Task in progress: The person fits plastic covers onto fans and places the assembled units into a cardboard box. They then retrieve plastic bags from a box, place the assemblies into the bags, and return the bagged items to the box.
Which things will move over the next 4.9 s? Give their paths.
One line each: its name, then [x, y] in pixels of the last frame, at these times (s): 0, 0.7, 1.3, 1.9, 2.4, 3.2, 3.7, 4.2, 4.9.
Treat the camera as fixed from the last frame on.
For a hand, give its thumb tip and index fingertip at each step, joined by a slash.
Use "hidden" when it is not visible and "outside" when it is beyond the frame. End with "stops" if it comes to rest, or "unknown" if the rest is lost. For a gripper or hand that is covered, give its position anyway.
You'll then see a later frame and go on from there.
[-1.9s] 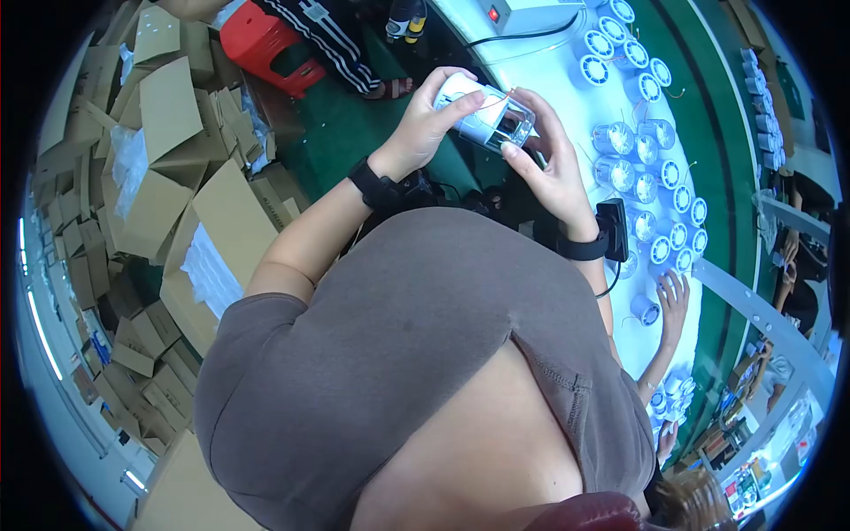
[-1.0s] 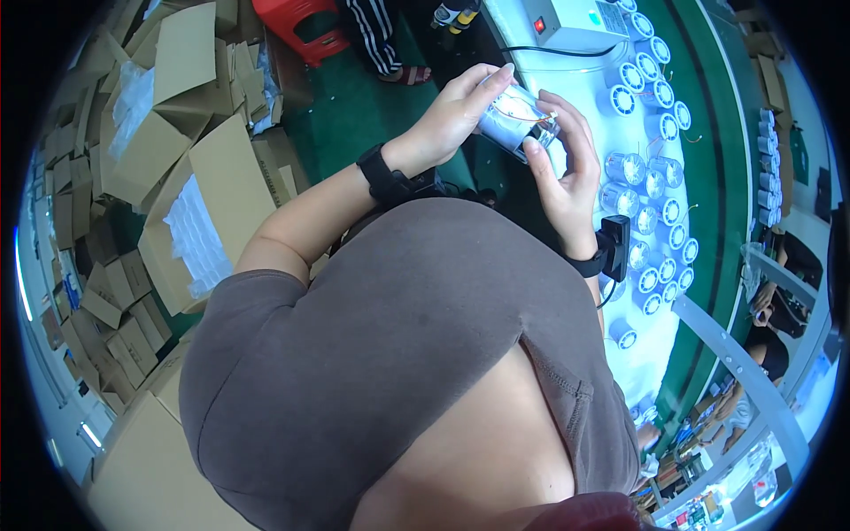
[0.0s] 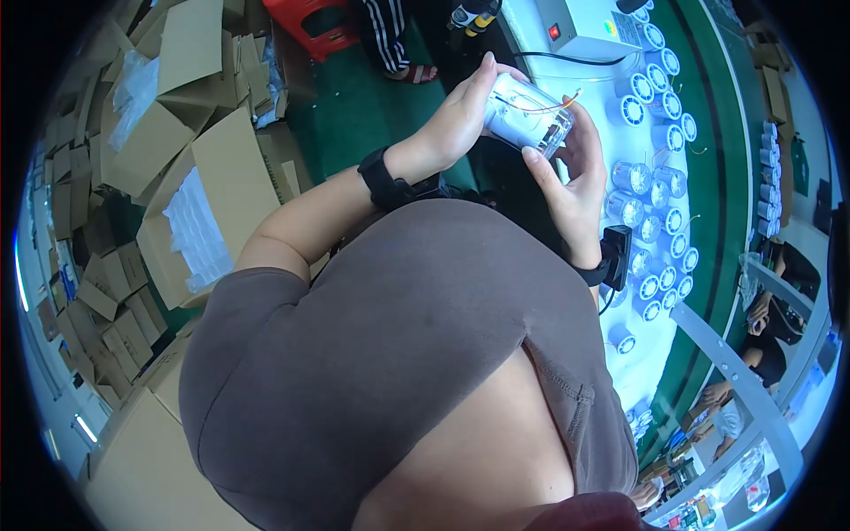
white fan unit with wires: [521, 113] [533, 124] [576, 166] [710, 274] [716, 194] [738, 176] stops
clear plastic fan cover: [538, 121] [540, 128] [580, 169] [711, 277] [716, 194] [738, 175] stops
white fan with clear cover: hidden hidden hidden hidden [629, 174] [697, 149] [734, 136] stops
white fan with clear cover: [669, 183] [669, 183] [669, 183] [669, 183] [669, 183] hidden hidden [720, 194] [771, 178]
white fan with clear cover: [656, 192] [656, 192] [656, 192] [656, 192] [656, 192] [656, 192] [656, 192] [651, 192] [722, 183]
left hand: [493, 63]/[528, 80] [510, 77]/[543, 87] [546, 114]/[580, 122] [618, 195]/[653, 184] [606, 175]/[638, 180] [698, 131]/[706, 114] [726, 206]/[717, 191] [642, 199]/[667, 179] [710, 199]/[739, 168]
right hand: [522, 153]/[567, 101] [521, 157]/[563, 106] [543, 179]/[585, 142] [721, 276]/[711, 254] [693, 180]/[721, 170] [633, 196]/[649, 181] [646, 187]/[655, 182] [689, 190]/[702, 176] [711, 182]/[718, 170]

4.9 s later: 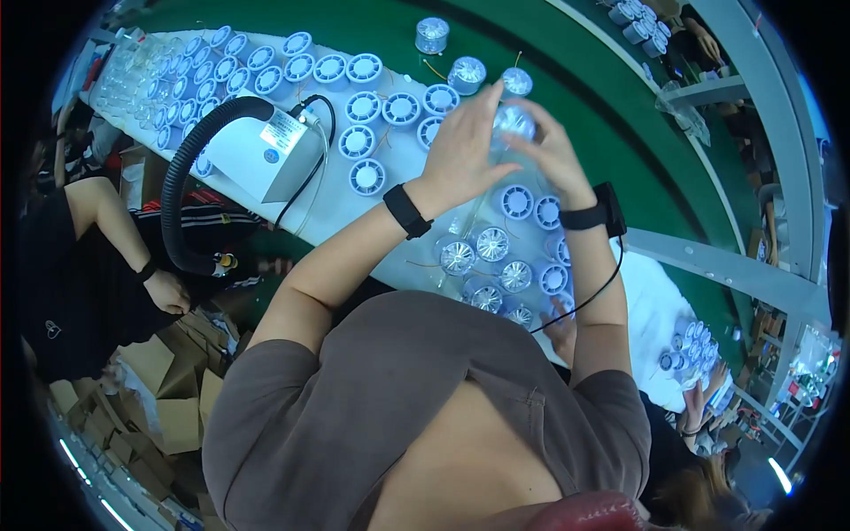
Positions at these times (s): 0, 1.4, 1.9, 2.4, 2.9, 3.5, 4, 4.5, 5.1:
white fan with clear cover: [513, 125] hidden hidden hidden [452, 74] [452, 74] hidden hidden hidden
white fan with clear cover: [493, 243] [573, 114] [557, 107] [539, 100] [521, 94] [521, 94] hidden hidden hidden
white fan with clear cover: [457, 256] [533, 86] [520, 81] [506, 76] [488, 70] [488, 70] hidden hidden hidden
white fan with clear cover: [514, 276] [514, 276] [514, 276] [517, 278] [591, 156] [488, 81] stops
white fan with clear cover: [486, 300] [486, 300] [486, 300] [490, 299] [500, 250] hidden hidden hidden hidden
white fan with clear cover: [518, 316] [518, 316] [518, 316] [518, 316] [518, 316] [518, 316] [518, 306] [569, 255] [532, 81]
left hand: [516, 160]/[505, 91] [540, 99]/[518, 64] [504, 81]/[480, 53] [483, 309]/[509, 279] [500, 269]/[510, 227] [501, 100]/[488, 63] [544, 200]/[547, 161] [457, 269]/[452, 252] [411, 256]/[408, 235]
right hand: [504, 137]/[509, 102] [567, 111]/[594, 98] [555, 194]/[566, 168] [516, 285]/[508, 258] [589, 156]/[609, 138] [570, 225]/[576, 206] [505, 327]/[524, 299] [579, 266]/[598, 242] [568, 81]/[597, 82]

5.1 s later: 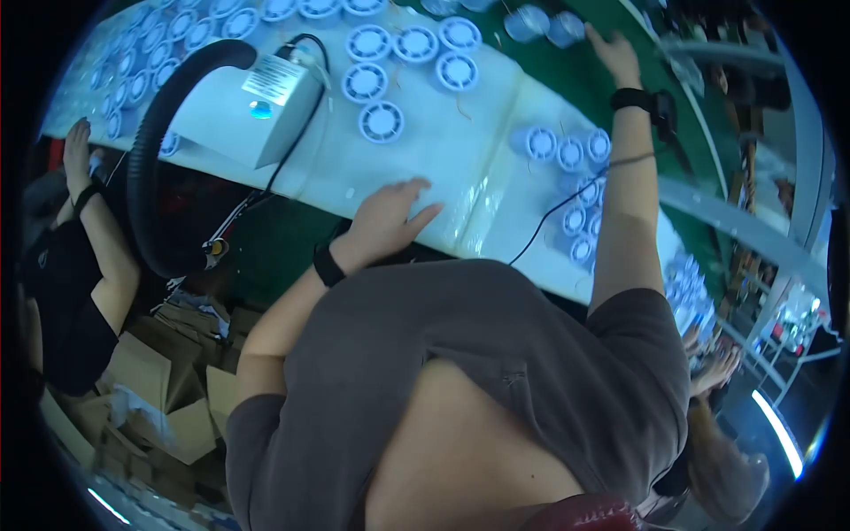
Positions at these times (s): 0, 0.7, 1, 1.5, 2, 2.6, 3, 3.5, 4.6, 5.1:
white round fan unit: [538, 143] [535, 143] [482, 133] [413, 96] [426, 98] [426, 98] [426, 98] [426, 98] [426, 98] hidden
white round fan unit: [571, 153] [570, 153] [563, 136] [500, 76] [538, 106] [538, 106] [538, 106] [538, 106] [538, 106] hidden
white round fan unit: [588, 193] [588, 193] [588, 193] [588, 193] [588, 193] [588, 193] [591, 194] [585, 144] [592, 159] [592, 159]
white round fan unit: [571, 222] [571, 222] [571, 222] [571, 222] [571, 222] [571, 222] [570, 223] [578, 174] [592, 187] [592, 187]
left hand: [435, 212]/[427, 189] [531, 155]/[548, 113] [487, 143]/[495, 102] [429, 104]/[419, 70] [535, 203]/[539, 163] [562, 234]/[594, 190] [545, 228]/[587, 204] [561, 180]/[587, 161] [530, 373]/[533, 353] [442, 356]/[454, 348]
right hand: [584, 31]/[608, 33] [556, 169]/[570, 135] [552, 148]/[569, 122] [483, 92]/[512, 68] [605, 161]/[629, 141] [603, 190]/[629, 174] [587, 204]/[613, 183] [599, 193]/[625, 185] [556, 421]/[555, 413] [428, 485]/[425, 476]

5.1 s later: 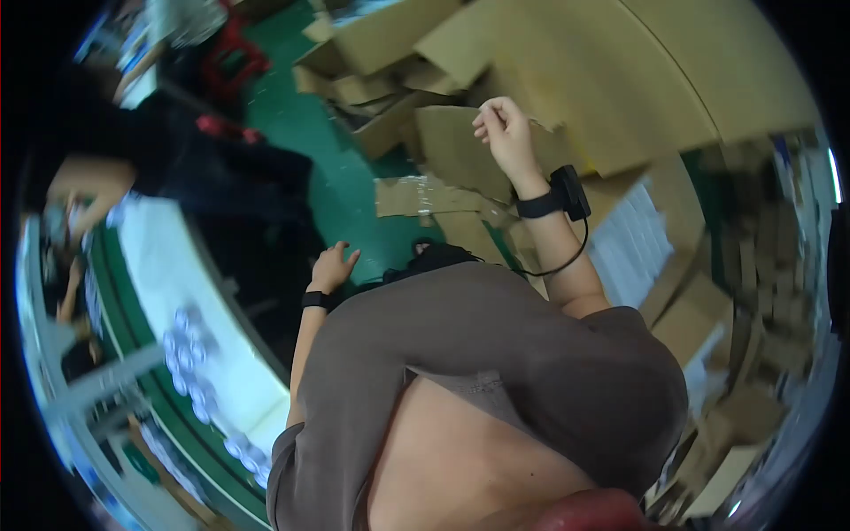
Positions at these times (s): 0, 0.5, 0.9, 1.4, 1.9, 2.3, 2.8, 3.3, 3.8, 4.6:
clear plastic fan cover: hidden hidden [664, 228] [667, 219] [629, 197] [627, 216] [501, 312] [265, 370] [252, 393] [268, 415]
clear plastic fan cover: hidden hidden [641, 183] [641, 183] [641, 183] [673, 218] [502, 368] [259, 400] [236, 406] [247, 421]
thin clear plastic bag: hidden hidden [641, 183] [641, 183] [641, 184] [673, 220] [506, 375] [255, 405] [232, 410] [201, 418]
thin clear plastic bag: hidden hidden [664, 228] [667, 219] [629, 196] [628, 215] [500, 308] [266, 367] [252, 392] [269, 414]
left hand: [358, 247]/[345, 238] [395, 215]/[386, 211] [441, 154]/[431, 162] [643, 209]/[635, 222] [624, 170]/[628, 185] [627, 195]/[621, 219] [527, 355]/[478, 363] [274, 408]/[260, 393] [250, 412]/[244, 391] [259, 419]/[258, 401]
right hand: [487, 104]/[479, 119] [614, 255]/[609, 264] [652, 264]/[661, 274] [655, 219]/[656, 223] [637, 183]/[641, 185] [667, 223]/[658, 228] [485, 354]/[478, 351] [264, 393]/[246, 404] [226, 404]/[225, 407] [175, 416]/[190, 418]

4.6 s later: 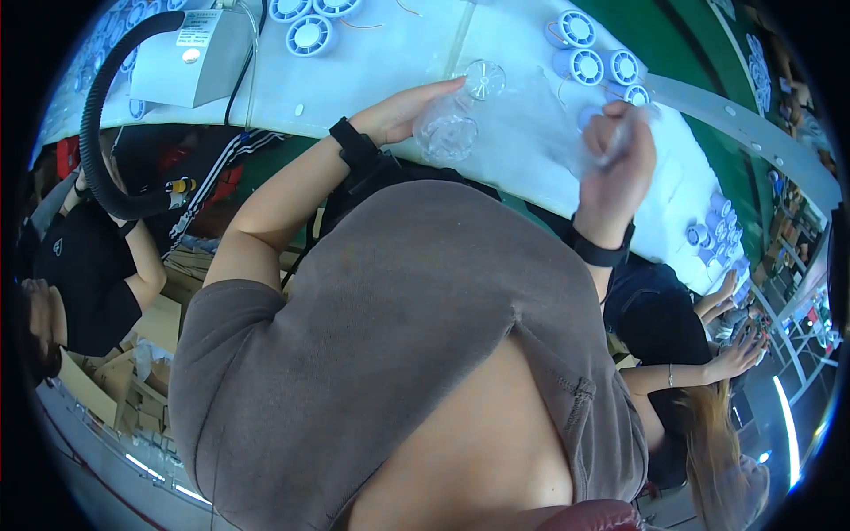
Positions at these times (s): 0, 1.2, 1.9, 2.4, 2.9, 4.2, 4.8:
thin clear plastic bag: [580, 137] [550, 142] [339, 184] [284, 339] [149, 409] hidden hidden
thin clear plastic bag: [446, 134] [503, 73] [306, 203] [285, 383] [338, 397] [438, 233] [438, 233]
white packing sheet: [281, 364] [281, 364] [281, 364] [281, 364] [281, 364] [285, 342] [258, 414]
left hand: [461, 81]/[475, 101] [487, 61]/[447, 91] [286, 162]/[300, 147] [287, 371]/[276, 380] [313, 382]/[313, 371] [315, 378]/[315, 373] [275, 428]/[269, 410]
right hand: [646, 119]/[610, 109] [491, 112]/[520, 72] [339, 212]/[319, 178] [262, 341]/[269, 345] [146, 402]/[139, 397] [281, 315]/[281, 316] [246, 431]/[250, 432]

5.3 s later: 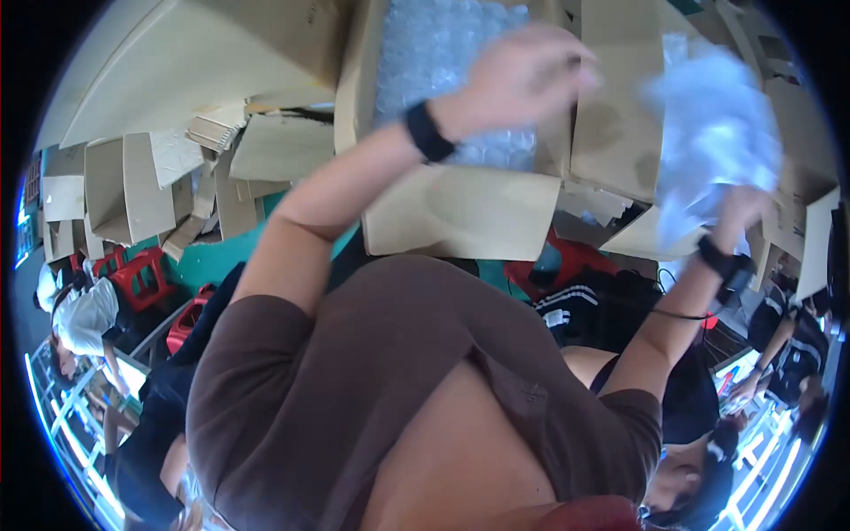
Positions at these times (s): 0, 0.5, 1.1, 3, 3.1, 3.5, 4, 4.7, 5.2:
white packing sheet: [715, 139] [690, 143] [690, 143] [690, 143] [690, 143] hidden hidden hidden hidden
clear cover in plastic bag: hidden hidden hidden [365, 454] [355, 457] [318, 445] [326, 467] [326, 467] hidden
clear cover in plastic bag: hidden hidden hidden [416, 401] [409, 412] [374, 458] [375, 462] [368, 477] hidden
clear cover in plastic bag: hidden hidden hidden [404, 378] [400, 392] [380, 449] [369, 459] [345, 463] [354, 470]
left hand: [587, 85]/[586, 60] [419, 81]/[411, 90] [417, 90]/[417, 92] [432, 394]/[422, 396] [426, 410]/[414, 410] [389, 461]/[376, 455] [383, 465]/[378, 455] [375, 481]/[377, 480] [377, 480]/[382, 481]
right hand: [733, 168]/[741, 162] [611, 54]/[604, 51] [510, 89]/[520, 91] [358, 458]/[355, 455] [347, 461]/[343, 458] [314, 448]/[308, 447] [367, 460]/[371, 471] [346, 473]/[356, 467] [358, 477]/[359, 471]

